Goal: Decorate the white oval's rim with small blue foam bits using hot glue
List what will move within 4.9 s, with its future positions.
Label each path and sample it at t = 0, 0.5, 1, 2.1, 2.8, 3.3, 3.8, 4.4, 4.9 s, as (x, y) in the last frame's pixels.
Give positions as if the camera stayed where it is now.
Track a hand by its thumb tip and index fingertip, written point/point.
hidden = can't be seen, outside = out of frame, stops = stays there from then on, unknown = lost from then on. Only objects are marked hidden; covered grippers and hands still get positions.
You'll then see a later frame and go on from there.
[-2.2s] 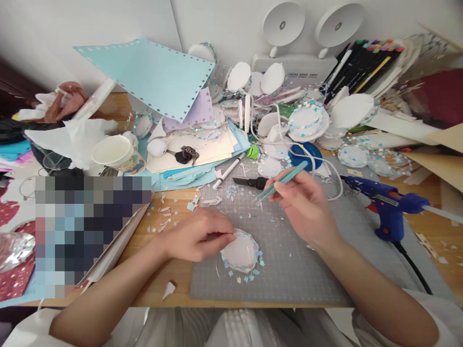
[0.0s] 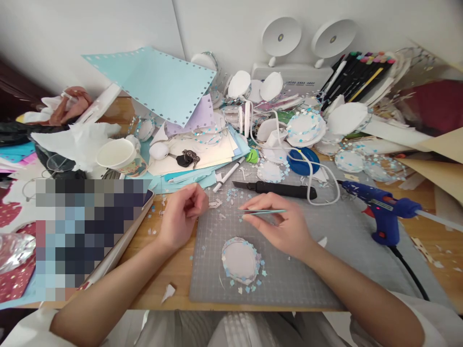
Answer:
teal tweezers: (263, 211) (251, 222) (270, 202) (249, 218) (273, 207) (271, 205) (274, 202) (281, 192) (282, 196)
small pale foam bit: hidden hidden hidden hidden (230, 205) (231, 209) (236, 210) (244, 197) (244, 200)
left hand: (196, 187)/(198, 209) (200, 191)/(202, 214) (222, 204)/(225, 203) (200, 187)/(201, 182) (229, 212)/(231, 209) (230, 214)/(233, 216) (232, 215)/(234, 216) (205, 191)/(212, 178) (218, 200)/(216, 208)
right hand: (248, 217)/(251, 217) (239, 222)/(239, 225) (257, 208)/(265, 206) (236, 220)/(239, 222) (259, 212)/(268, 210) (261, 210)/(270, 209) (266, 204)/(274, 206) (275, 193)/(282, 196) (274, 198)/(283, 199)

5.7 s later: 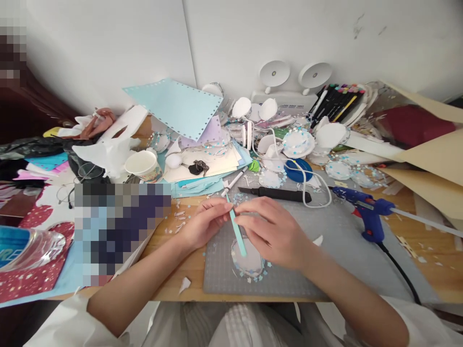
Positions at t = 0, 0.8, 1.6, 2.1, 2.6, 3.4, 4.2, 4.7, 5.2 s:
teal tweezers: (237, 231) (222, 233) (224, 236) (226, 237) (227, 237) (226, 239) (227, 239) (228, 240) (232, 236)
blue hot glue gun: (367, 208) hidden (305, 200) (294, 203) (292, 204) (294, 205) (295, 205) (398, 215) (374, 216)
small pale foam bit: hidden hidden hidden (245, 209) (245, 209) (246, 211) (246, 210) (245, 210) (239, 201)
left hand: (232, 204)/(231, 217) (235, 213)/(229, 227) (238, 220)/(232, 233) (241, 222)/(229, 235) (243, 223)/(230, 236) (243, 224)/(234, 238) (243, 226)/(233, 238) (242, 225)/(235, 238) (241, 217)/(239, 230)

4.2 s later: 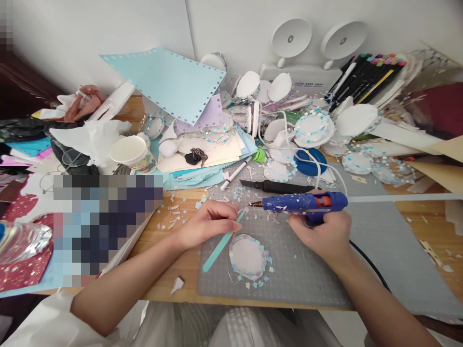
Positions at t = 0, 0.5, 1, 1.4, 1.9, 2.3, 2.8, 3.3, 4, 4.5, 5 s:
teal tweezers: (223, 242) (224, 243) (229, 238) (240, 236) (282, 236) (265, 245) (319, 191) (278, 204) (271, 208) (269, 208) (266, 208)
blue hot glue gun: (305, 204) (431, 220) (407, 224) stops
small pale foam bit: (247, 208) (245, 208) (239, 198) (236, 194) (252, 193) (243, 200) (268, 192) (253, 229) (252, 235) stops
left hand: (242, 227)/(230, 241) (241, 226)/(232, 240) (240, 217)/(237, 231) (239, 211)/(220, 226) (242, 209)/(249, 221) (242, 207)/(240, 214) (231, 200)/(226, 208) (220, 204)/(233, 203) (235, 240)/(228, 248) (234, 240)/(226, 247) (233, 243)/(228, 251)
right hand: (294, 212)/(300, 212) (398, 223)/(413, 215) (374, 273)/(373, 260) (242, 233)/(235, 231) (270, 227)/(268, 232) (262, 245)/(266, 255) (303, 193)/(308, 195) (271, 205)/(273, 207) (262, 211)/(266, 214) (258, 212)/(264, 216) (258, 207)/(264, 211)

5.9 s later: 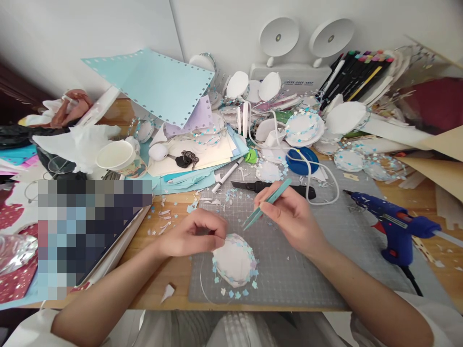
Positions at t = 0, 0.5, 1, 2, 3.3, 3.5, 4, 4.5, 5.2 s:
teal tweezers: (268, 202) (263, 209) (261, 206) (283, 196) (266, 213) (263, 219) (252, 239) (254, 242) (268, 199)
white oval with blue foam bits on its rim: (234, 259) (231, 238) (230, 212) (232, 220) (236, 252) stops
left hand: (226, 243)/(208, 251) (215, 214)/(199, 229) (233, 252)/(229, 186) (235, 247)/(228, 200) (229, 213)/(228, 213) (226, 212)/(228, 215) (221, 212)/(228, 212) (221, 211)/(226, 214) (210, 199)/(211, 210)
right hand: (263, 202)/(264, 204) (251, 207)/(252, 219) (242, 216)/(251, 219) (299, 170)/(280, 197) (252, 220)/(252, 217) (251, 223)/(246, 224) (249, 237)/(234, 234) (251, 239)/(233, 238) (253, 199)/(258, 199)

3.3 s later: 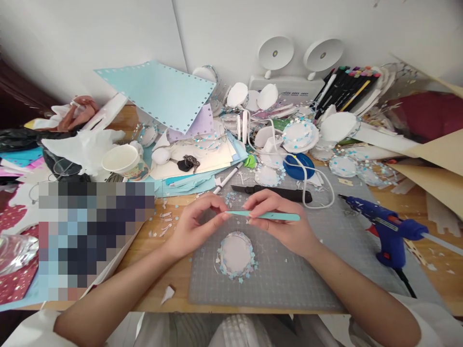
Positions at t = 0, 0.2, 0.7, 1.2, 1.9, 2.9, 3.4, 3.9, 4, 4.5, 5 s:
teal tweezers: (265, 215) (262, 220) (252, 240) (254, 242) (267, 202) (264, 201) (261, 202) (252, 202) (256, 201) (267, 199) (273, 207)
small blue foam bit: hidden hidden hidden hidden hidden hidden hidden hidden hidden (233, 202) (252, 217)
left hand: (230, 215)/(229, 215) (228, 214)/(229, 217) (222, 214)/(228, 214) (222, 213)/(227, 216) (211, 201)/(213, 212) (211, 202)/(217, 206) (217, 204)/(211, 219) (212, 201)/(215, 213) (213, 202)/(215, 213) (223, 208)/(222, 217) (224, 210)/(223, 228)
right hand: (252, 222)/(252, 218) (251, 224)/(246, 224) (249, 238)/(234, 235) (250, 240)/(234, 238) (252, 202)/(257, 202) (250, 200)/(254, 201) (247, 199)/(250, 200) (241, 203)/(244, 203) (243, 200)/(246, 202) (258, 197)/(267, 202) (271, 201)/(280, 208)

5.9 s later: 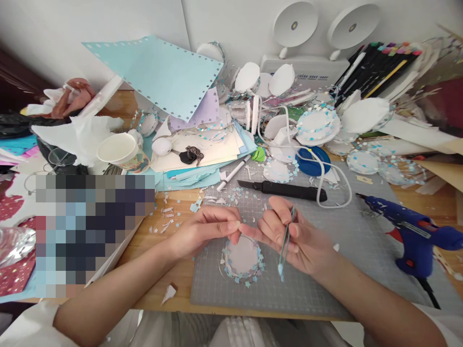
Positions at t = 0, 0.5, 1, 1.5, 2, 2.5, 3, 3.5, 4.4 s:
teal tweezers: (287, 241) (278, 241) (277, 216) (279, 211) (279, 210) (278, 209) (278, 209) (274, 207) (273, 201)
small blue foam bit: (280, 269) (269, 267) (242, 226) (237, 214) (239, 214) (240, 216) (239, 213) (245, 214) (236, 201)
left hand: (242, 224)/(234, 248) (240, 228)/(236, 250) (238, 227)/(243, 224) (237, 220)/(239, 220) (239, 216)/(239, 223) (240, 222)/(241, 223) (240, 216)/(239, 220) (240, 222)/(238, 227) (226, 198)/(228, 202)
right hand: (291, 230)/(294, 228) (282, 231)/(285, 229) (276, 213)/(291, 217) (271, 209)/(286, 214) (270, 209)/(284, 214) (270, 206)/(284, 212) (271, 207)/(285, 214) (273, 202)/(285, 206) (265, 208)/(274, 205)

